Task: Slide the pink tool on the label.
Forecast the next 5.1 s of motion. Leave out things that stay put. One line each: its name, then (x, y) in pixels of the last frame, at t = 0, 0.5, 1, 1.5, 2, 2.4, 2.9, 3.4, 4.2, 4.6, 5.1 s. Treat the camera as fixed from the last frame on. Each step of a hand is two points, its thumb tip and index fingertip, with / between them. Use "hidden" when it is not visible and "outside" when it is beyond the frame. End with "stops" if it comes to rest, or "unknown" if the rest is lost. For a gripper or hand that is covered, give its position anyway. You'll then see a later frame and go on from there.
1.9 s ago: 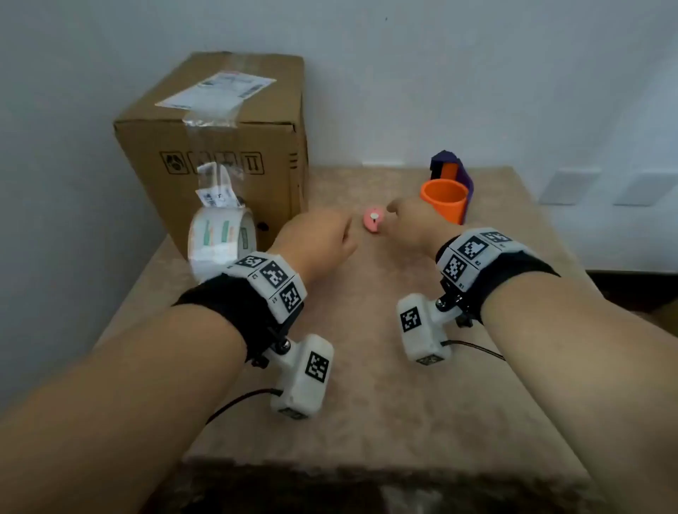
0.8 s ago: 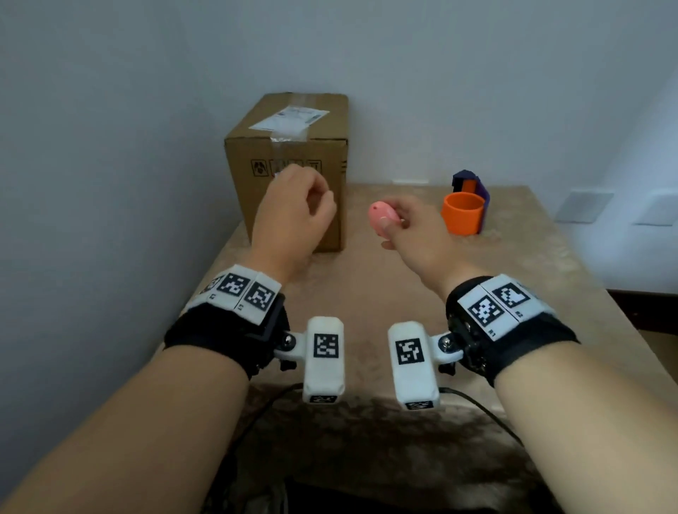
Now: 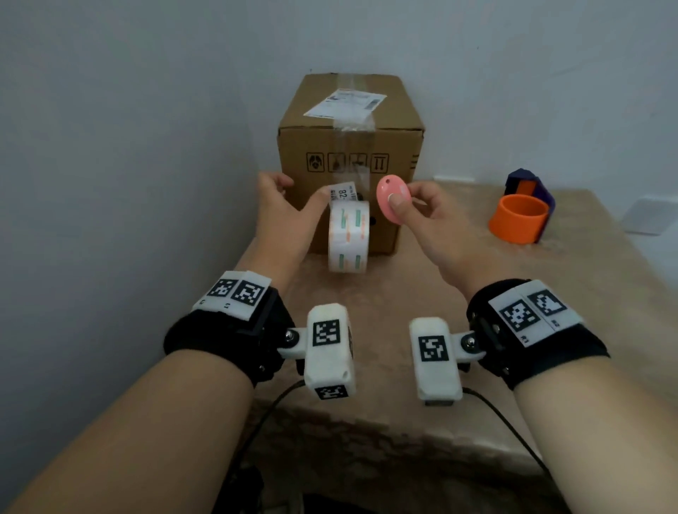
pink oval cutter: (393, 198) (459, 223) (456, 218) (436, 210) (423, 222) (407, 226) (404, 225) (404, 224) (399, 230) (422, 234) (465, 226)
clear tape roll: (349, 235) (349, 235) (390, 275) (385, 276) (388, 273) (382, 276) (385, 276) (384, 283) (384, 285) (383, 286) (378, 308)
left hand: (333, 182)/(298, 178) (372, 205)/(346, 193) (391, 231)/(389, 210) (386, 233)/(385, 207) (390, 230)/(387, 202) (391, 233)/(386, 204) (376, 225)/(376, 223) (385, 233)/(382, 236) (380, 234)/(380, 237) (375, 233)/(377, 236) (393, 255)/(396, 257)
right hand: (390, 194)/(389, 196) (450, 210)/(448, 208) (433, 214)/(452, 187) (420, 202)/(410, 185) (411, 218)/(401, 207) (393, 225)/(393, 218) (394, 227)/(394, 220) (397, 225)/(396, 217) (391, 230)/(389, 227) (417, 233)/(411, 225) (445, 227)/(440, 210)

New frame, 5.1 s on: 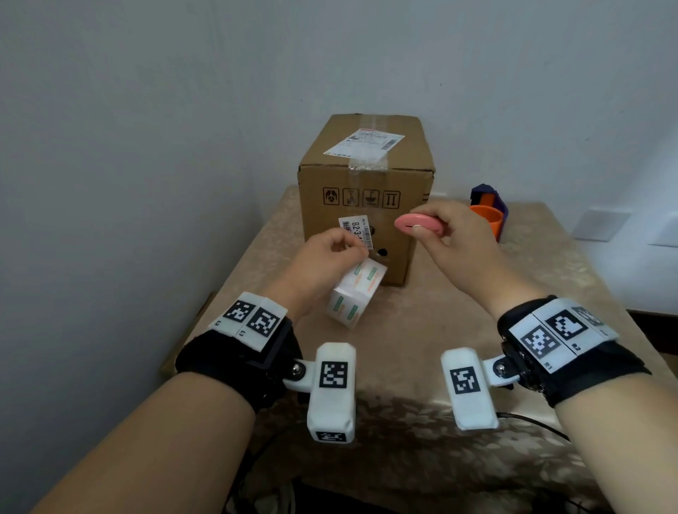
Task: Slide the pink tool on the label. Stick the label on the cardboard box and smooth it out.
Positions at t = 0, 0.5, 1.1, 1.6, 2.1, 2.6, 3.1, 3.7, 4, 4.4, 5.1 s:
pink oval cutter: (420, 224) (523, 255) (540, 290) (540, 291) (541, 292) (541, 292) hidden hidden hidden hidden hidden
clear tape roll: (355, 291) (478, 291) (491, 261) (477, 259) stops
left hand: (368, 250)/(369, 251) (482, 273)/(494, 250) (505, 263)/(503, 257) (438, 206)/(442, 197) (331, 222)/(326, 214) (361, 212)/(353, 210) (361, 219)/(362, 222) (357, 226)/(359, 228) (355, 219)/(355, 225) (353, 218)/(356, 225) (353, 185)/(349, 148)
right hand: (408, 227)/(405, 214) (510, 256)/(509, 241) (535, 282)/(543, 272) (476, 225)/(473, 200) (400, 225)/(414, 162) (397, 233)/(411, 169) (379, 178)/(369, 152) (365, 164)/(369, 164) (360, 173)/(372, 169) (357, 193)/(374, 169) (358, 194)/(374, 172)

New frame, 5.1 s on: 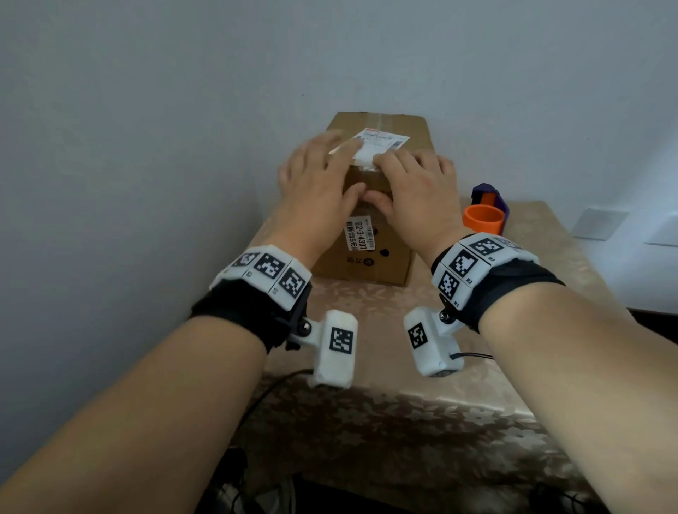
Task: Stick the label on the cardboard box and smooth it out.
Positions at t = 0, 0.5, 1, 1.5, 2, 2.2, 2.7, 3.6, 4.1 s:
cardboard box: (371, 195) (371, 195) (371, 195) (371, 195) (371, 195) (371, 195) (370, 193) (324, 174) (317, 168)
left hand: (359, 183)/(355, 145) (363, 211)/(359, 164) (368, 187)/(361, 161) (371, 215)/(361, 163) (383, 232)/(362, 162) (401, 192)/(387, 159) (387, 198)/(371, 174) (286, 142)/(287, 132) (299, 144)/(290, 118)
right hand: (363, 192)/(380, 170) (362, 217)/(386, 164) (371, 227)/(385, 166) (394, 205)/(387, 164) (421, 207)/(398, 166) (416, 197)/(400, 162) (413, 193)/(390, 165) (353, 173)/(350, 134) (379, 186)/(387, 134)

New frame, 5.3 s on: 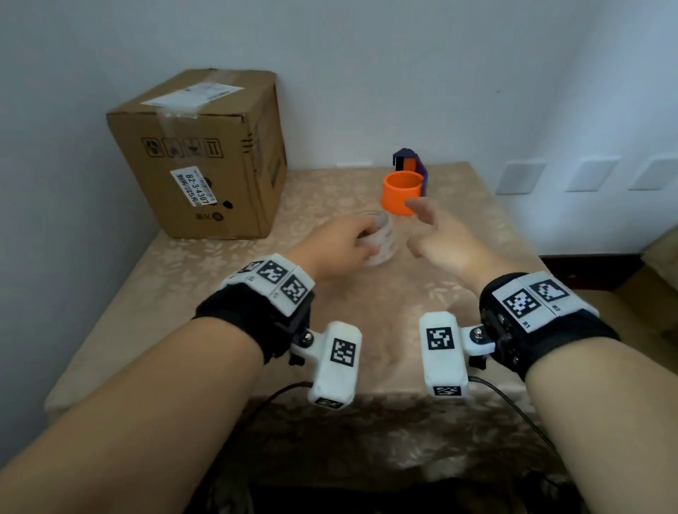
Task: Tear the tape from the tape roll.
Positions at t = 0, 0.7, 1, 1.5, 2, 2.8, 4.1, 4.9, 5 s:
clear tape roll: (371, 237) (321, 233) (305, 241) (301, 250) (298, 238) (282, 250) (295, 261) stops
left hand: (375, 244)/(376, 247) (323, 235)/(331, 232) (317, 224)/(325, 229) (319, 229)/(330, 225) (318, 227)/(305, 239) (305, 223)/(295, 227) (308, 244)/(317, 231) (307, 245)/(312, 232) (302, 242)/(310, 229)
right hand: (411, 243)/(407, 197) (322, 242)/(337, 196) (319, 236)/(328, 198) (326, 219)/(327, 217) (336, 208)/(331, 216) (316, 209)/(329, 214) (337, 212)/(348, 211) (344, 211)/(323, 210) (340, 221)/(324, 215)

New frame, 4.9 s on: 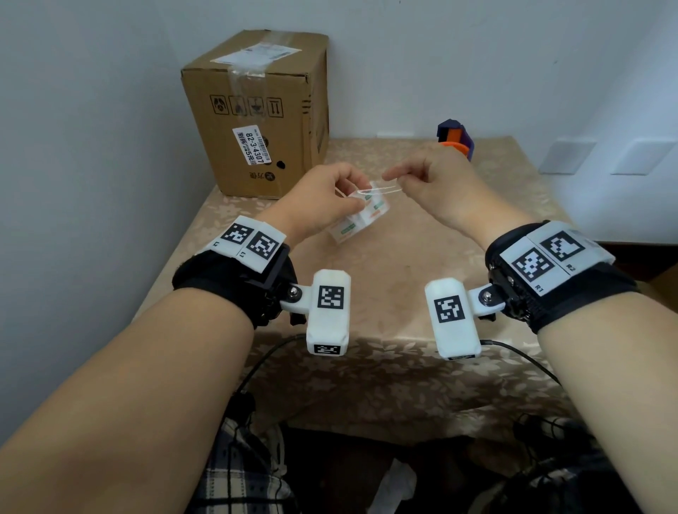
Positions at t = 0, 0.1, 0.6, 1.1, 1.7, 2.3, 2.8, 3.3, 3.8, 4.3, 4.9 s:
clear tape roll: (358, 214) (356, 213) (359, 211) (359, 211) (365, 215) (363, 213) (365, 211) (369, 215) (368, 217) (374, 211) (379, 193)
left hand: (364, 202)/(372, 190) (360, 200)/(369, 188) (364, 199)/(384, 169) (375, 188)/(381, 186) (381, 189)/(381, 192) (375, 184)/(372, 181) (382, 198)/(375, 178) (383, 194)/(388, 190) (378, 193)/(379, 192) (387, 197)/(382, 182) (384, 205)/(392, 189)
right hand: (403, 171)/(382, 170) (398, 181)/(382, 175) (389, 185)/(391, 186) (397, 177)/(376, 172) (389, 175)/(379, 175) (381, 187)/(376, 172) (387, 188)/(383, 167) (388, 191)/(375, 181) (385, 196)/(379, 178) (399, 194)/(395, 198) (406, 189)/(403, 186)

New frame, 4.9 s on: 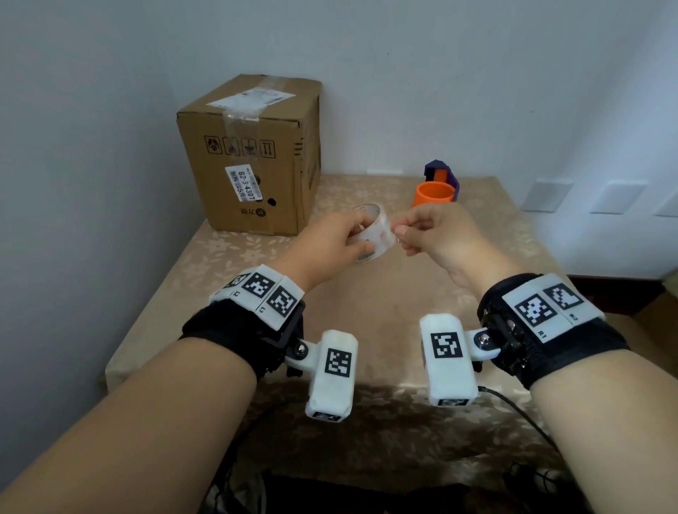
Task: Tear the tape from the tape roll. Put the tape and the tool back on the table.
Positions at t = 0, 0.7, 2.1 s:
clear tape roll: (369, 233) (352, 181) (347, 186)
left hand: (374, 245)/(381, 229) (363, 193)/(362, 194) (364, 215)/(361, 213)
right hand: (395, 229)/(392, 226) (416, 192)/(407, 193) (414, 220)/(424, 234)

